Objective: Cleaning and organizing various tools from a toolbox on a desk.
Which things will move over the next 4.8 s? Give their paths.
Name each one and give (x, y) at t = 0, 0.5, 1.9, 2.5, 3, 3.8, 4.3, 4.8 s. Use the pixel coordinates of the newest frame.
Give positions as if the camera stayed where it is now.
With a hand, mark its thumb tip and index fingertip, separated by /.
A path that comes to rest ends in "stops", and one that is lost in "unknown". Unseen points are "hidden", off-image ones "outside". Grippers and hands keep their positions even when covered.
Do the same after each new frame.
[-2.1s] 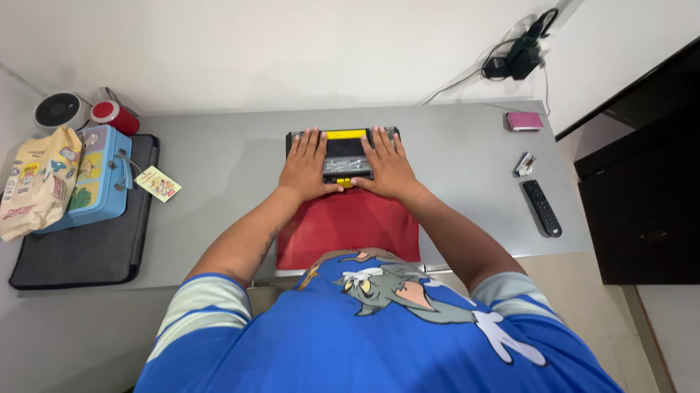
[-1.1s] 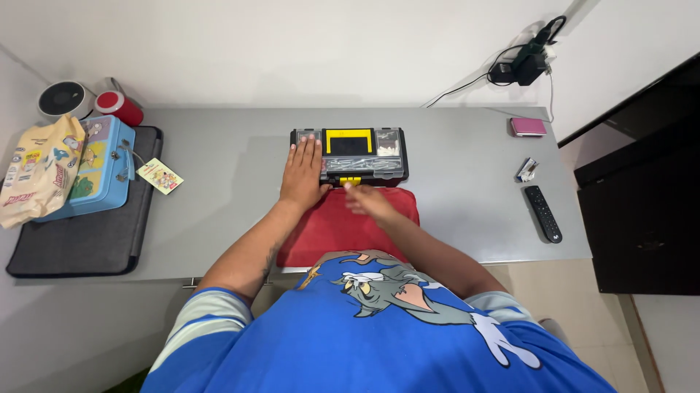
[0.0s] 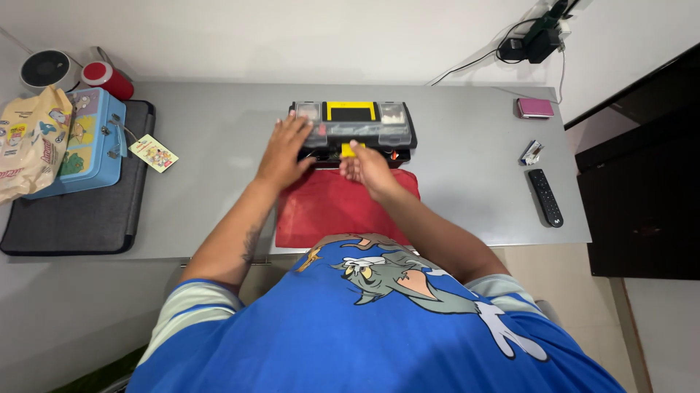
black toolbox with yellow latch: (352, 131) (351, 120) (349, 123) (335, 121) stops
red cloth: (345, 206) (345, 206) (345, 206) (345, 206) (345, 206) (345, 206) (346, 205) (312, 194)
shorter blue-handled screwdriver: hidden hidden hidden hidden (318, 113) (336, 169) (342, 180) (350, 184)
left hand: (312, 162)/(310, 125) (296, 72)/(288, 63) (289, 79)/(295, 88) (308, 144)/(311, 135) (296, 152)/(297, 142) (340, 177)/(340, 175) (342, 190)/(335, 186) (348, 196)/(340, 188)
right hand: (354, 142)/(344, 157) (409, 95)/(403, 94) (399, 104)/(406, 94) (341, 126)/(326, 116) (343, 124)/(334, 108) (379, 179)/(381, 175) (386, 180)/(383, 184) (352, 186)/(347, 185)

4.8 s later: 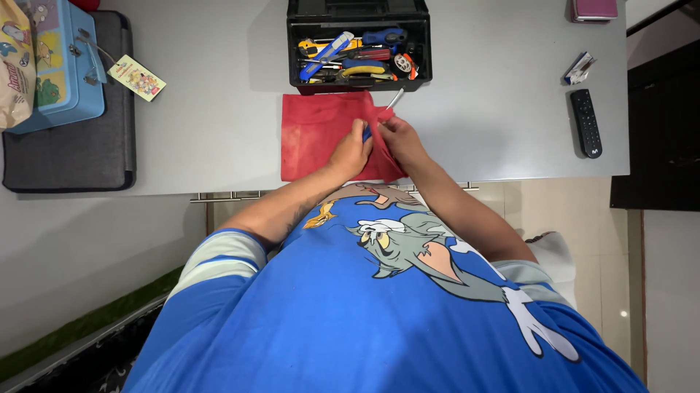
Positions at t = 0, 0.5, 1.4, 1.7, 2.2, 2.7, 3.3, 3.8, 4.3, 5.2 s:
red cloth: (331, 133) (342, 130) (336, 131) (330, 132) (328, 136) (317, 140) (358, 151) (377, 147) stops
shorter blue-handled screwdriver: (376, 123) (376, 128) (369, 126) (367, 124) (368, 124) (377, 121) (354, 109) (401, 124) (515, 79) (528, 57)
left hand: (373, 138)/(364, 128) (379, 138)/(368, 130) (371, 134)/(364, 131) (369, 134)/(362, 129) (368, 130)/(368, 121) (372, 121)/(369, 119) (349, 93)/(348, 100) (399, 106)/(397, 108) (409, 120)/(410, 109) (352, 122)/(354, 117)
right hand: (378, 125)/(372, 124) (404, 98)/(400, 90) (389, 95)/(376, 94) (373, 116)/(367, 120) (370, 128)/(365, 120) (363, 142)/(364, 133) (403, 147)/(412, 141) (427, 156)/(429, 145) (510, 97)/(516, 90) (434, 56)/(434, 38)

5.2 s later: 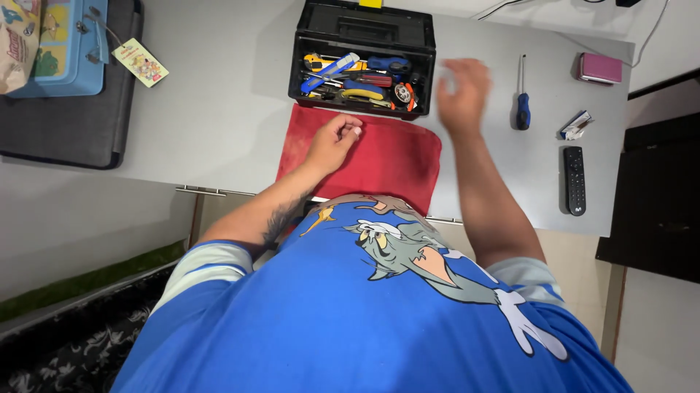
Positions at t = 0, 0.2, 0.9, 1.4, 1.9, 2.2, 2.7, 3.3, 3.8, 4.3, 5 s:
red cloth: (366, 160) (366, 160) (366, 160) (366, 160) (366, 160) (366, 160) (366, 160) (366, 160) (366, 160) (366, 160) (378, 149)
blue utility knife: (329, 72) (329, 72) (376, 50) (393, 153) (430, 156) (395, 154) (419, 147) (548, 121) (541, 97) (536, 93) (536, 93)
longer blue-handled screwdriver: (371, 63) (371, 63) (371, 63) (371, 63) (371, 63) (371, 63) (371, 63) (371, 63) (371, 63) (371, 63) (425, 69)
left hand: (358, 131)/(361, 127) (357, 134)/(359, 130) (354, 140)/(355, 138) (378, 171)/(379, 128) (374, 176)/(371, 128) (376, 175)/(373, 127) (372, 175)/(369, 127) (422, 185)/(441, 157) (425, 189)/(443, 161) (384, 148)/(390, 134) (321, 132)/(313, 123)
right hand: (443, 81)/(445, 64) (365, 71)/(356, 59) (394, 66)/(396, 57) (399, 162)/(403, 147) (435, 166)/(438, 154) (408, 158)/(406, 144) (423, 158)/(428, 141) (561, 131)/(565, 119) (549, 109)/(553, 107) (440, 75)/(440, 59) (451, 84)/(455, 68)

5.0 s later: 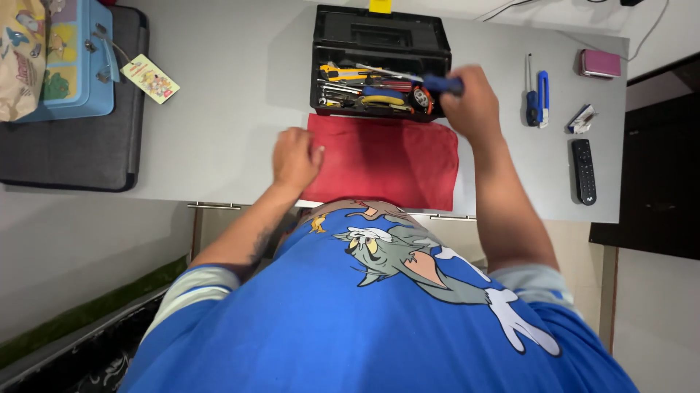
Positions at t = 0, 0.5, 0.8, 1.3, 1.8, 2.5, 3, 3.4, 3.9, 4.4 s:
red cloth: (380, 162) (366, 154) (378, 149) (378, 152) (360, 152) (356, 157) (355, 144) (349, 150) (379, 161) (379, 161)
longer blue-handled screwdriver: (423, 80) (348, 144) (324, 143) (326, 148) (357, 161) (392, 149) (328, 151) (409, 163) (542, 130) (544, 105)
left hand: (321, 147)/(312, 138) (314, 139)/(316, 142) (308, 147)/(306, 139) (318, 140)/(319, 142) (312, 138)/(315, 137) (302, 138)/(306, 136) (300, 128)/(307, 141) (273, 132)/(274, 118) (420, 198)/(437, 172) (431, 199)/(445, 168)
right hand: (450, 94)/(454, 78) (364, 155)/(366, 154) (341, 151)/(336, 149) (337, 160)/(337, 153) (383, 178)/(373, 161) (411, 166)/(410, 155) (347, 163)/(344, 157) (423, 177)/(415, 171) (535, 153)/(537, 146) (531, 125)/(547, 117)

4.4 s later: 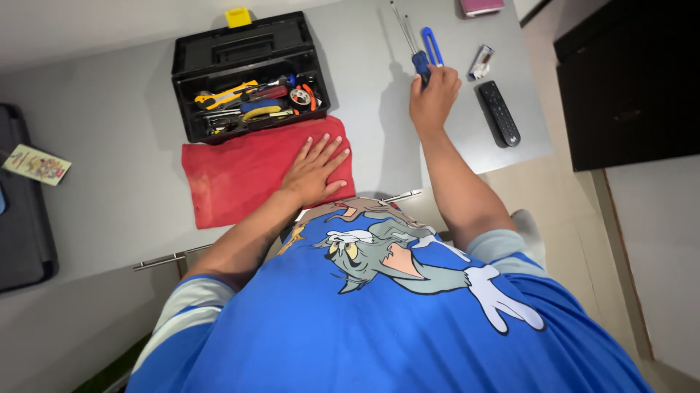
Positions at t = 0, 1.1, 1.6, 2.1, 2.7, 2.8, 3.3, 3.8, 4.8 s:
red cloth: (266, 171) (266, 171) (266, 171) (266, 171) (266, 171) (266, 171) (272, 170) (228, 162) (222, 163)
longer blue-handled screwdriver: (416, 55) (385, 46) stops
yellow-handled pliers: (256, 112) (256, 112) (268, 99) (258, 93) (256, 91) (264, 95) (291, 129) (302, 141) (297, 143)
left hand: (344, 185)/(346, 150) (266, 177)/(264, 160) (261, 174)/(260, 160) (258, 174)/(257, 158) (248, 121)/(249, 100) (255, 118)/(260, 106) (280, 145)/(281, 142) (293, 157)/(293, 159) (283, 161)/(289, 152)
right hand: (417, 78)/(428, 64) (257, 94)/(256, 85) (256, 103)/(260, 99) (261, 87)/(259, 80) (283, 103)/(278, 101) (285, 116)/(281, 116) (329, 137)/(340, 132) (300, 130)/(293, 124) (296, 129)/(296, 125)

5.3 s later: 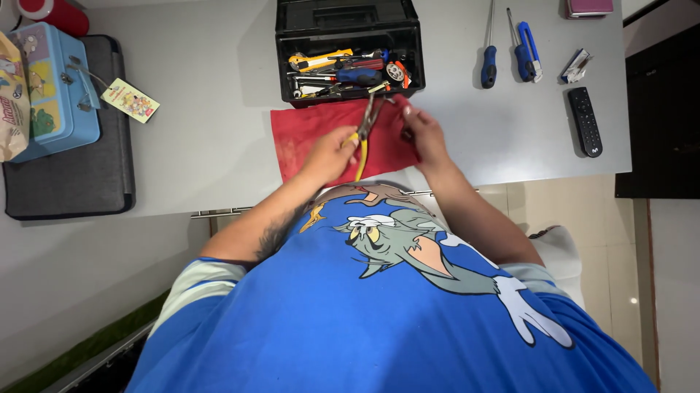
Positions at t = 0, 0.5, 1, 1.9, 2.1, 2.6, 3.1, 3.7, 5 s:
red cloth: (328, 132) (314, 140) (316, 146) (341, 141) stops
yellow-handled pliers: (365, 127) (371, 100) (358, 96) (384, 111) (387, 117) (374, 138) (382, 141) (376, 140) (382, 155)
left hand: (358, 141)/(363, 135) (364, 116)/(367, 102) (353, 110)/(355, 92) (372, 125)/(378, 112) (373, 136)/(378, 118) (350, 175)/(326, 128) (352, 172)/(331, 123) (355, 174)/(330, 122) (358, 188)/(336, 131)
right hand: (407, 109)/(401, 114) (369, 125)/(364, 114) (394, 129)/(391, 132) (392, 153)/(401, 119) (363, 161)/(375, 116) (387, 156)/(380, 131) (392, 156)/(389, 135) (388, 142)/(378, 142) (392, 172)/(394, 149)

